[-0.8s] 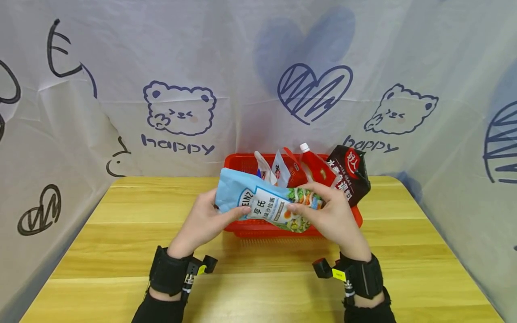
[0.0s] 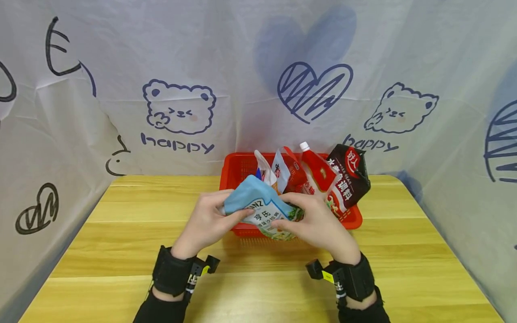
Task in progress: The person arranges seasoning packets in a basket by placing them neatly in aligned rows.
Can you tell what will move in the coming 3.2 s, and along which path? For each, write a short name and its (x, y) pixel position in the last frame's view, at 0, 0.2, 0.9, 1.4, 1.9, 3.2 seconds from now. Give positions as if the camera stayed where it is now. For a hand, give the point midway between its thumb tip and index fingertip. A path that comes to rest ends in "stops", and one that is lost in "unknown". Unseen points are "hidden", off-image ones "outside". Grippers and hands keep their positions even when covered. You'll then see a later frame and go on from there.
light blue Heinz salad dressing pouch: (262, 209) (261, 208) (257, 207) (251, 205) (241, 185) hidden
left hand: (251, 205) (248, 202) (240, 192) (236, 191) (225, 163) unknown
right hand: (270, 209) (268, 208) (261, 205) (268, 204) (327, 193) unknown

